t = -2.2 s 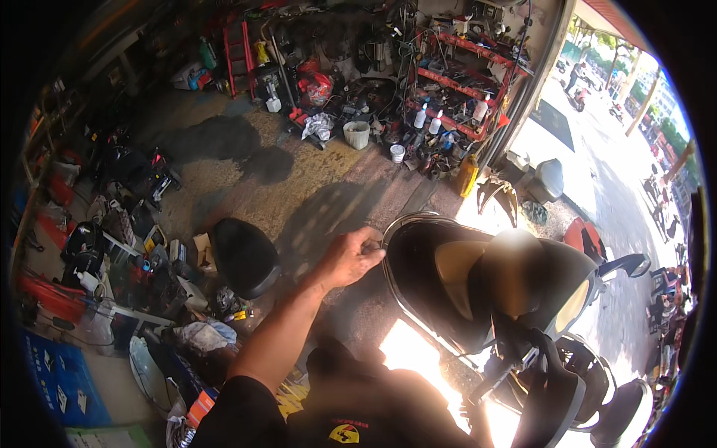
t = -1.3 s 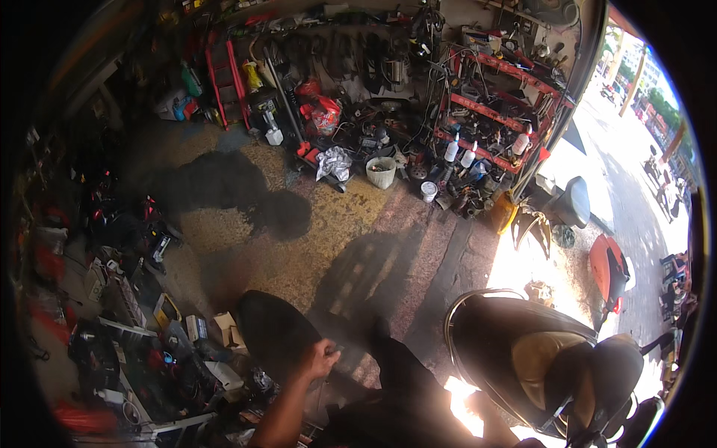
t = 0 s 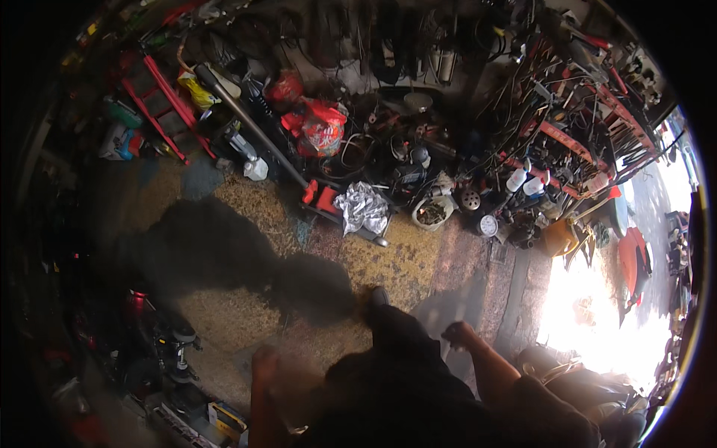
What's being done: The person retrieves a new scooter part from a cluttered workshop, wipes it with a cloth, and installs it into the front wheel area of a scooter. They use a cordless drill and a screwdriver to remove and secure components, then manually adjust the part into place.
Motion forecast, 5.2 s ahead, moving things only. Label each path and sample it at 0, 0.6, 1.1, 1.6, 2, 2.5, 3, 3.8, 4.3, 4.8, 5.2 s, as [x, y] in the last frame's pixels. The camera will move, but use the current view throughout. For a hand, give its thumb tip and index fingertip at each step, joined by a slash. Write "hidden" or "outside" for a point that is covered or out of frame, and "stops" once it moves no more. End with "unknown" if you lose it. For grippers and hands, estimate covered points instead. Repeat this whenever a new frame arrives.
red floor jack with long handle: [325, 198] [325, 198] [319, 189] [322, 184] [323, 184] [323, 195] [332, 200] [333, 200] [329, 206] [336, 232] [339, 240]
left hand: [274, 353]/[274, 353] [236, 251]/[236, 255] [231, 104]/[231, 101] [230, 110]/[233, 109] [242, 118]/[243, 115] [262, 131]/[265, 129] [257, 143]/[257, 142] [258, 155]/[262, 148] [261, 171]/[263, 164] [253, 227]/[278, 222] [306, 134]/[304, 137]
right hand: [440, 339]/[444, 338] [412, 298]/[416, 302] [368, 289]/[374, 296] [373, 252]/[375, 260] [373, 266]/[376, 274] [336, 269]/[340, 277] [365, 275]/[366, 282] [372, 281]/[373, 289] [266, 187]/[273, 173] [274, 223]/[291, 222] [273, 213]/[273, 227]

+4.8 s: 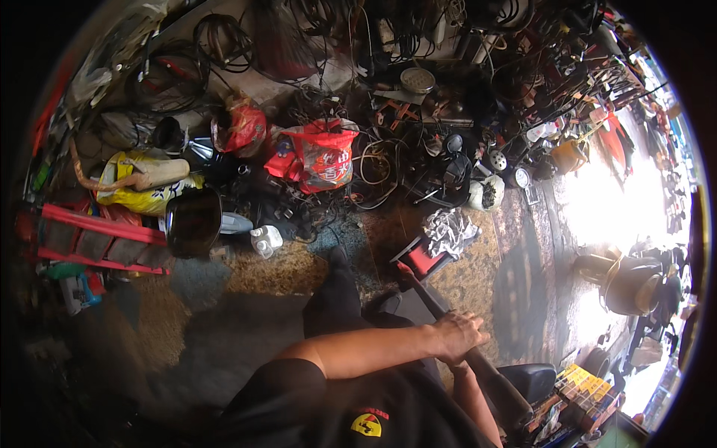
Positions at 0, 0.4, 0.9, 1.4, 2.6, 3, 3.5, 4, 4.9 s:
red and white plastic bag: [315, 155] [315, 155] [321, 154] [309, 185] [304, 174] [304, 172] [343, 147] stops
gray sheet with curved cutout: [402, 97] [402, 97] [402, 97] [402, 97] [402, 97] [402, 97] [402, 97] [400, 96] [378, 120]
left hand: [462, 361]/[478, 337] [358, 189]/[353, 193] [308, 139]/[312, 151] [295, 215]/[298, 213] [274, 188]/[276, 188] [283, 188]/[285, 190] [379, 118]/[373, 117] [398, 94]/[400, 98] [363, 118]/[354, 112]
right hand: [442, 329]/[448, 314] [421, 317]/[419, 324] [386, 257]/[388, 262] [387, 233]/[389, 237] [402, 222]/[403, 227] [420, 222]/[419, 226] [393, 200]/[392, 204] [378, 208]/[375, 213] [379, 207]/[375, 211]

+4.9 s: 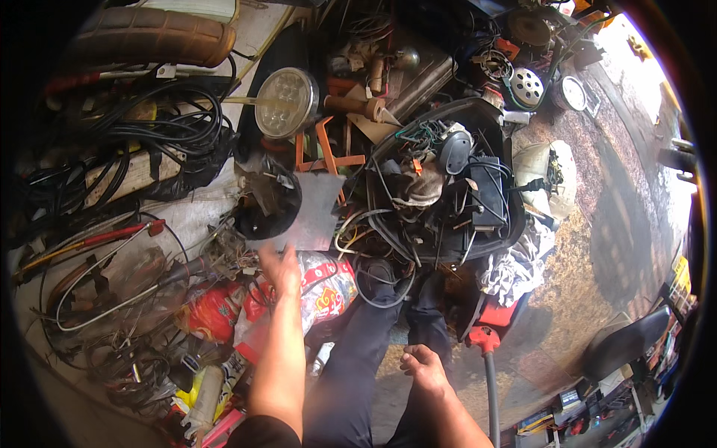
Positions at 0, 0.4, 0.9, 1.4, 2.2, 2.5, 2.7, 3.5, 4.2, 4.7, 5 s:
metal carburetor with wire: [314, 69] [344, 63] [348, 60] [348, 54] [384, 283] [392, 318] [385, 358] outside outside outside outside
left hand: [289, 241]/[273, 235] [353, 72]/[323, 55] [349, 68]/[334, 53] [360, 68]/[347, 45] [370, 318]/[380, 292] [374, 364]/[400, 335] [371, 412]/[358, 365] outside outside outside outside
right hand: [403, 356]/[404, 353] [391, 337]/[391, 333] [387, 328]/[386, 324] [424, 317]/[422, 308] [419, 314]/[425, 282] [409, 338]/[416, 285] [424, 370]/[411, 317] outside/[437, 446] outside outside outside

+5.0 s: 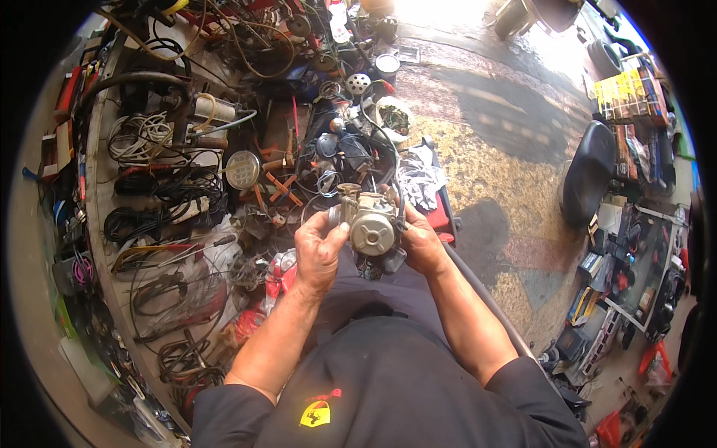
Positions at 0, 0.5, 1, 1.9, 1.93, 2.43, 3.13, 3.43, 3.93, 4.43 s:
metal carburetor with wire: [372, 226] [381, 233] [397, 241] [451, 263] [451, 263] [443, 267] [375, 261] [351, 312] [389, 386] [496, 417]
left hand: [345, 227]/[349, 213] [360, 246]/[357, 233] [380, 259]/[363, 232] [424, 278]/[426, 232] [424, 278]/[427, 232] [422, 284]/[429, 225] [351, 259]/[370, 249] [318, 310]/[361, 302] [360, 382]/[405, 377] [489, 416]/[511, 409]
right hand: [390, 218]/[382, 190] [397, 259]/[391, 217] [422, 260]/[398, 232] [495, 275]/[454, 241] [497, 275]/[454, 242] [483, 284]/[444, 247] [419, 289]/[397, 269] [390, 352]/[384, 328] [418, 407]/[415, 395] [506, 429]/[510, 421]

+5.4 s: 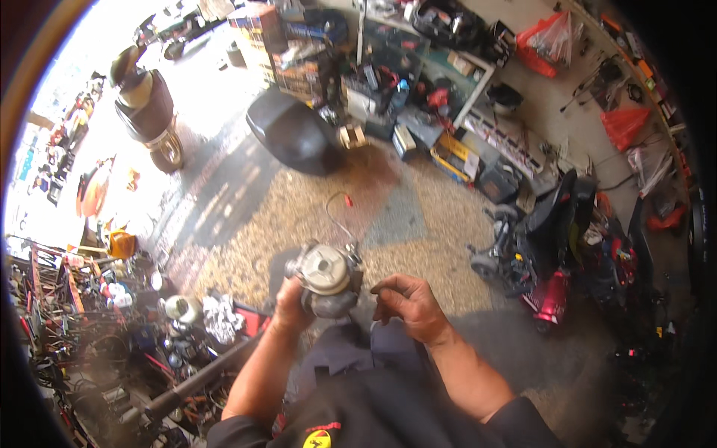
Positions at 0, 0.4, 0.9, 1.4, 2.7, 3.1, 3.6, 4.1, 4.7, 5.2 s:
metal carburetor with wire: [326, 279] [347, 239] [270, 168] [228, 90] [238, 60] [240, 40] [265, 13] [271, 16] [279, 19] [277, 11]
white and blue cloth rags: [300, 54] [300, 54] [300, 54] [300, 54] [294, 52] [291, 19] [248, 27] [254, 35] [262, 37] [279, 2]
left hand: [291, 276]/[333, 259] [323, 240]/[334, 217] [250, 167]/[267, 159] [209, 89]/[232, 86] [230, 57]/[241, 62] [235, 38]/[247, 35] [253, 9]/[264, 8] [257, 4]/outside [267, 9]/[276, 11] [270, 10]/[285, 6]
right hand: [377, 300]/[367, 293] [361, 240]/[354, 253] [290, 172]/[291, 182] [300, 124]/[302, 125] [309, 44]/[313, 45] [320, 1]/[315, 1] [274, 19]/[272, 14] [280, 20]/[282, 15] [285, 29]/[286, 27] outside

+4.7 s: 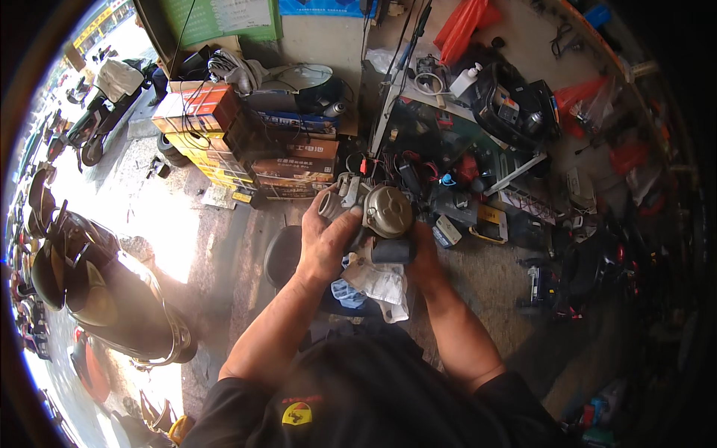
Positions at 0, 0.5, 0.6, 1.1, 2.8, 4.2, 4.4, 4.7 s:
metal carburetor with wire: [373, 216] [369, 205] [371, 197] [393, 195] [357, 199] [451, 325] [451, 335] [439, 335]
white and blue cloth rags: [372, 286] [450, 252] [401, 273] [397, 279] [407, 295] [499, 399] [482, 406] [446, 407]
left hand: [354, 210]/[352, 188] [340, 192]/[385, 187] [338, 188]/[386, 185] [364, 184]/[384, 186] [338, 205]/[337, 184] [447, 333]/[457, 282] [447, 353]/[462, 298] [427, 348]/[438, 292]
right hand: [386, 234]/[379, 222] [461, 212]/[452, 207] [418, 238]/[423, 211] [404, 253]/[404, 220] [399, 260]/[406, 244] [478, 355]/[465, 294] [474, 367]/[465, 302] [461, 363]/[470, 308]

